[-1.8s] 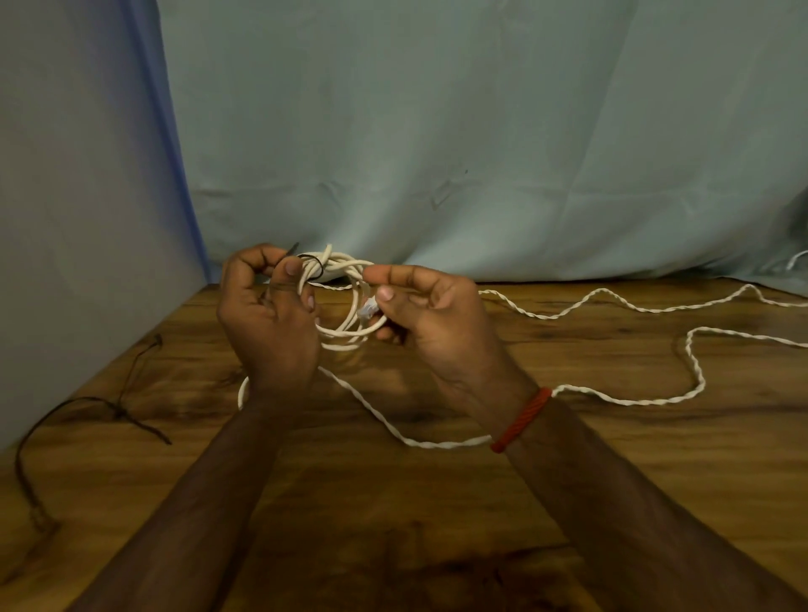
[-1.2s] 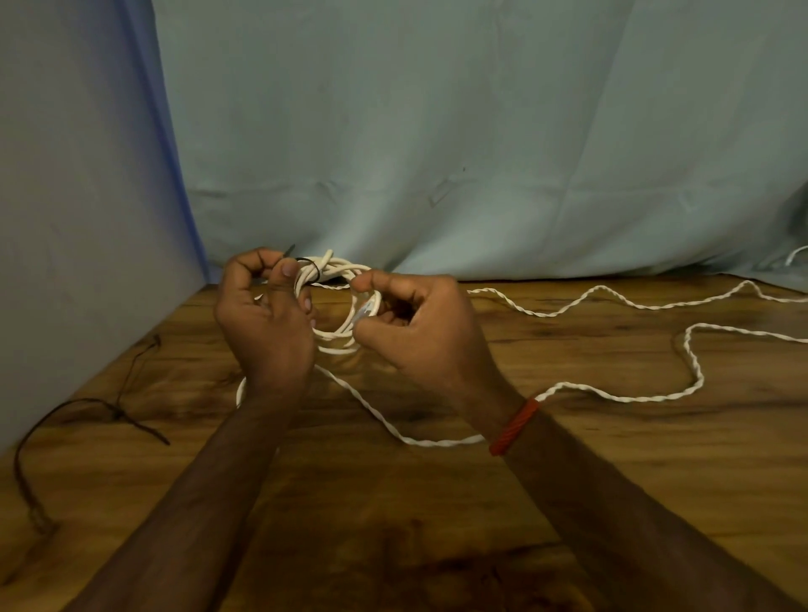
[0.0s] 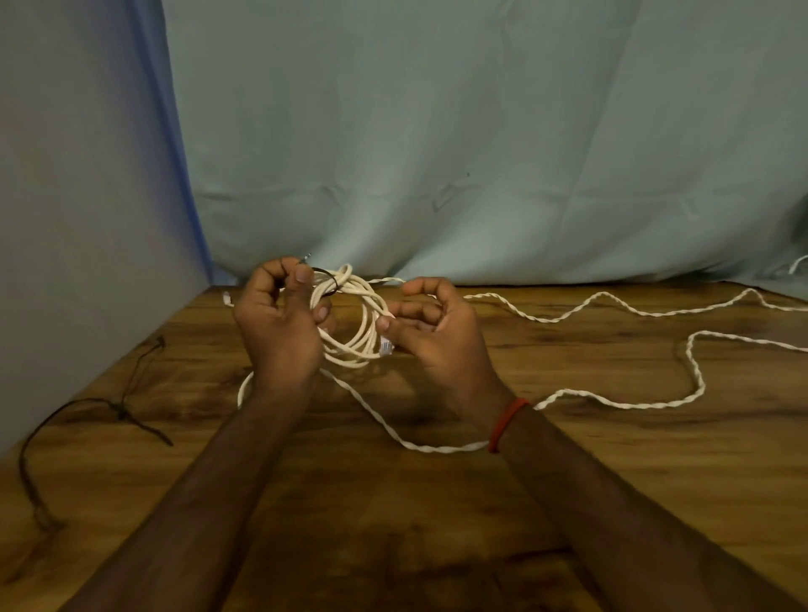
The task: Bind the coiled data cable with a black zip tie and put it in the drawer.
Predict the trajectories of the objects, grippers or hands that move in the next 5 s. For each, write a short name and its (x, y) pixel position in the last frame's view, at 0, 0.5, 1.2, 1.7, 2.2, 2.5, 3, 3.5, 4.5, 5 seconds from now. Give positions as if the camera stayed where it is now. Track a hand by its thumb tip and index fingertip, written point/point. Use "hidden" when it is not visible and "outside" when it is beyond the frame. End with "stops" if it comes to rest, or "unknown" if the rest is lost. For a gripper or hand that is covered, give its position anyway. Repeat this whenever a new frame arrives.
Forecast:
coiled white data cable: (348, 317) (354, 326) (386, 349) (395, 358) (388, 354) (384, 357) (386, 358) (382, 352) (390, 366) (398, 374)
black zip tie: (327, 276) (331, 286) (380, 309) (398, 307) (388, 311) (384, 308) (385, 308) (377, 305) (378, 305) (387, 310)
left hand: (300, 267)/(308, 274) (308, 272)/(318, 282) (368, 279)/(371, 286) (384, 296)/(395, 293) (373, 292)/(381, 295) (366, 287)/(373, 295) (369, 285)/(373, 294) (363, 280)/(366, 295) (368, 286)/(371, 305) (379, 289)/(380, 313)
right hand: (380, 322)/(397, 293) (384, 325)/(380, 304) (383, 290)/(373, 259) (411, 278)/(409, 262) (399, 298)/(401, 296) (395, 300)/(392, 287) (393, 285)/(391, 295) (383, 306)/(385, 299) (384, 305)/(391, 305) (395, 317)/(399, 308)

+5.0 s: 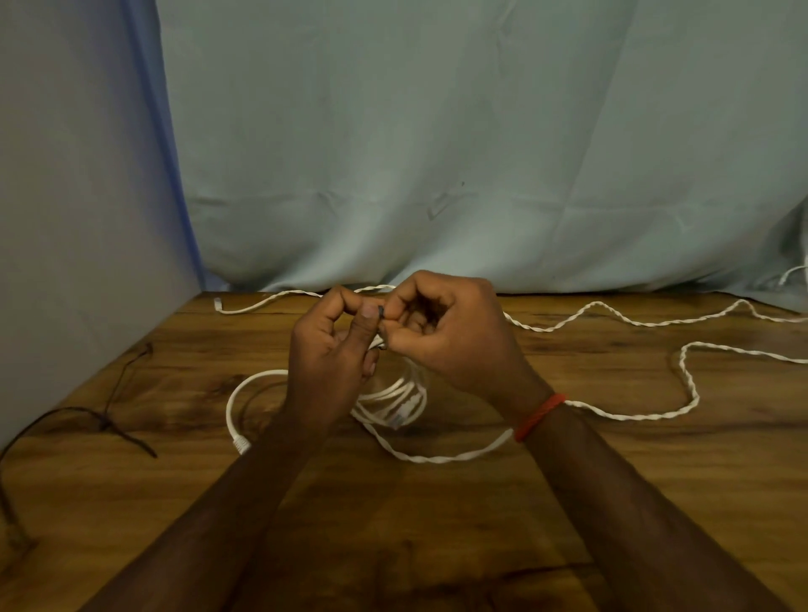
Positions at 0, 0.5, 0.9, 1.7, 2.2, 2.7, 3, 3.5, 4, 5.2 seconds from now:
coiled white data cable: (390, 385) (388, 388) (382, 375) (382, 378) (374, 367) (375, 369) (374, 379) (374, 371) (374, 372) (383, 378)
left hand: (372, 297)/(373, 322) (377, 301)/(380, 323) (362, 294)/(368, 315) (376, 302)/(373, 320) (373, 303)/(364, 310) (363, 295)/(364, 312) (352, 294)/(355, 313) (364, 307)/(374, 296) (371, 303)/(380, 287) (396, 323)/(389, 322)
right hand: (388, 326)/(392, 317) (389, 319)/(404, 318) (377, 313)/(387, 325) (395, 326)/(404, 330) (390, 312)/(390, 313) (389, 309)/(393, 315) (395, 314)/(396, 321) (397, 314)/(392, 317) (389, 308)/(391, 313) (405, 309)/(398, 316)

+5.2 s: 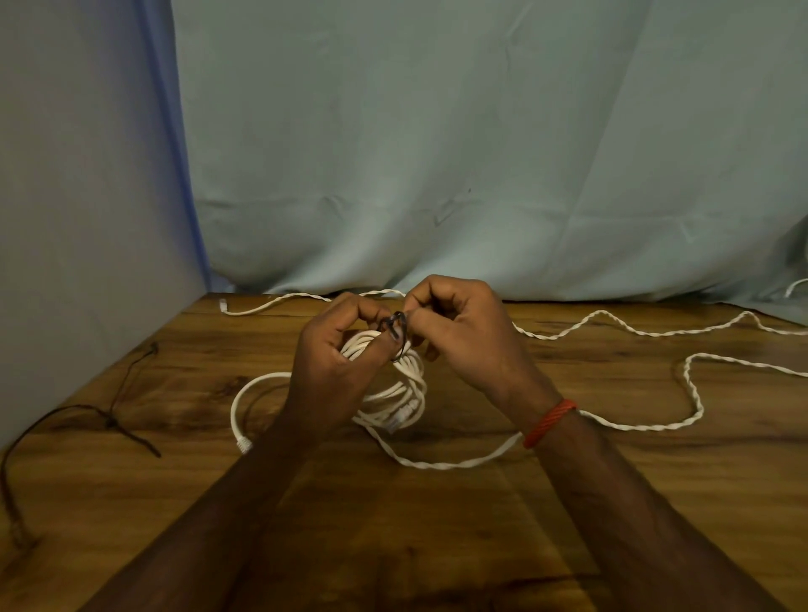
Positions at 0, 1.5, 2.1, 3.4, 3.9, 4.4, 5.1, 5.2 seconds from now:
coiled white data cable: (388, 382) (365, 387) (378, 382) (372, 364) (375, 362) (375, 377) (361, 388) (361, 390)
black zip tie: (396, 328) (355, 328) (359, 319) (353, 313) (371, 317) (360, 322) (355, 326) (354, 327)
left hand: (401, 328)/(395, 327) (335, 300)/(345, 321) (349, 298)/(347, 305) (328, 291)/(332, 299) (358, 294)/(353, 291) (347, 290)/(343, 297) (344, 302)/(335, 298) (352, 304)/(351, 307)
right hand: (411, 315)/(404, 321) (374, 357)/(384, 356) (378, 313)/(380, 321) (377, 315)/(375, 305) (382, 305)/(392, 298) (369, 318)/(368, 312) (359, 340)/(356, 344) (357, 344)/(354, 347)

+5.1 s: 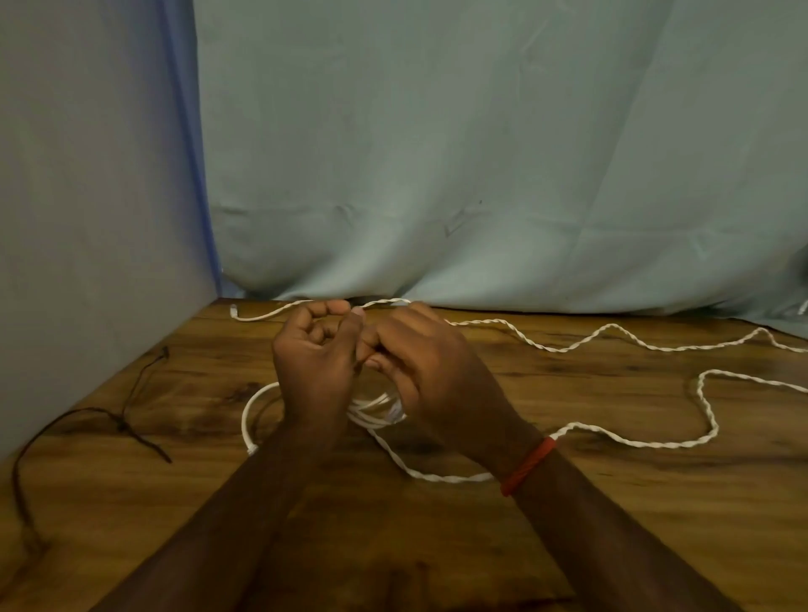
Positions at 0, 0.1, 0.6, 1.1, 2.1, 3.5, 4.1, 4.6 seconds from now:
coiled white data cable: (371, 397) (371, 400) (372, 401) (389, 404) (462, 370) hidden hidden hidden
black zip tie: (367, 336) (366, 336) (362, 339) (384, 348) hidden hidden hidden hidden
left hand: (356, 311)/(347, 307) (364, 313)/(362, 316) (362, 315)/(368, 335) (381, 320)/(373, 356) (405, 298)/(447, 320) unknown
right hand: (371, 350)/(368, 354) (368, 354)/(366, 357) (370, 362)/(359, 364) (382, 361)/(385, 322) (473, 332)/(465, 297) unknown

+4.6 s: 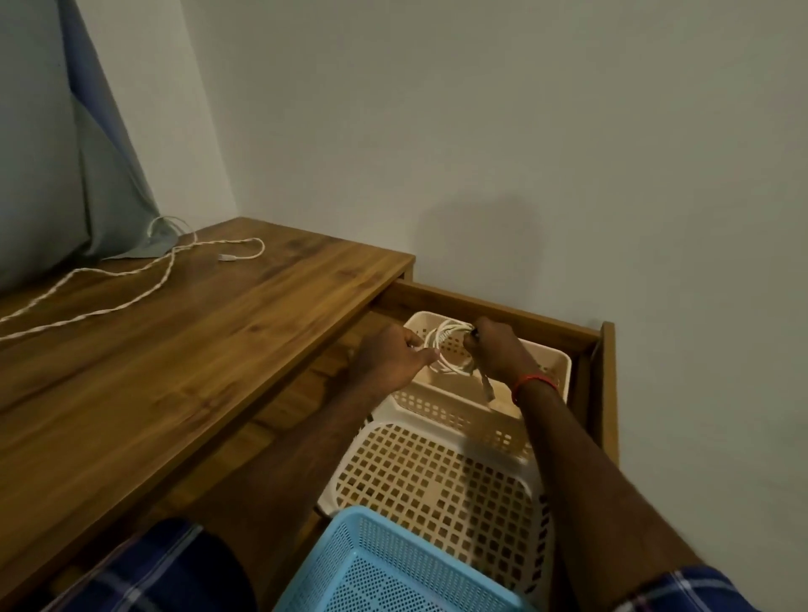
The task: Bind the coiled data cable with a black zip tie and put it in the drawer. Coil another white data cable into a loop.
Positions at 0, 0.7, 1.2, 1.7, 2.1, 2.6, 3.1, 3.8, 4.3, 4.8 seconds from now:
coiled white data cable: (452, 347) (451, 367) (442, 373) (449, 388) hidden hidden hidden hidden hidden hidden
twisted white data cable: (88, 315) (88, 315) (88, 315) (88, 315) (88, 315) (88, 315) (88, 315) outside outside outside
left hand: (442, 350)/(423, 346) (444, 367)/(426, 363) (436, 359)/(417, 352) (306, 336)/(291, 310) (43, 313)/(42, 266) outside unknown
right hand: (468, 336)/(473, 340) (465, 377)/(464, 363) (441, 374)/(463, 367) (375, 322)/(396, 302) (78, 289)/(146, 240) outside unknown

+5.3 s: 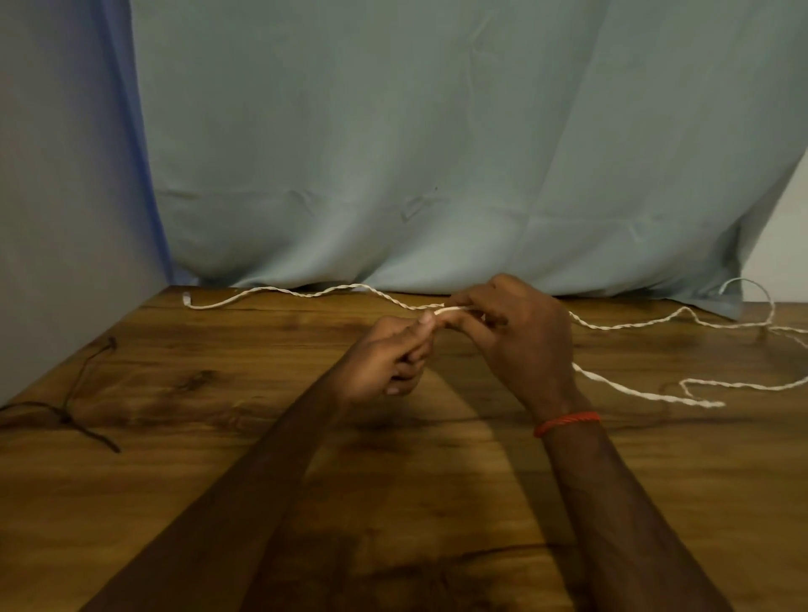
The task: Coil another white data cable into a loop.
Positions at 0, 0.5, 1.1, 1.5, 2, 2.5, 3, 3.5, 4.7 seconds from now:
twisted white data cable: (675, 400) (661, 391) (590, 371) (564, 388) (642, 427) (601, 399) (534, 425) (524, 369) (414, 327)
left hand: (436, 308)/(416, 358) (413, 294)/(412, 328) (347, 266)/(357, 287) (413, 305)/(416, 333) (436, 334)/(411, 359) (381, 283)/(381, 330) (340, 265)/(360, 291) (395, 304)/(389, 322) (334, 257)/(361, 278)
right hand: (442, 307)/(451, 303) (499, 278)/(497, 271) (404, 379)/(424, 374) (389, 380)/(392, 371) (458, 332)/(462, 322) (477, 306)/(499, 329) (396, 368)/(406, 368) (385, 349)/(399, 351) (429, 346)/(434, 339)

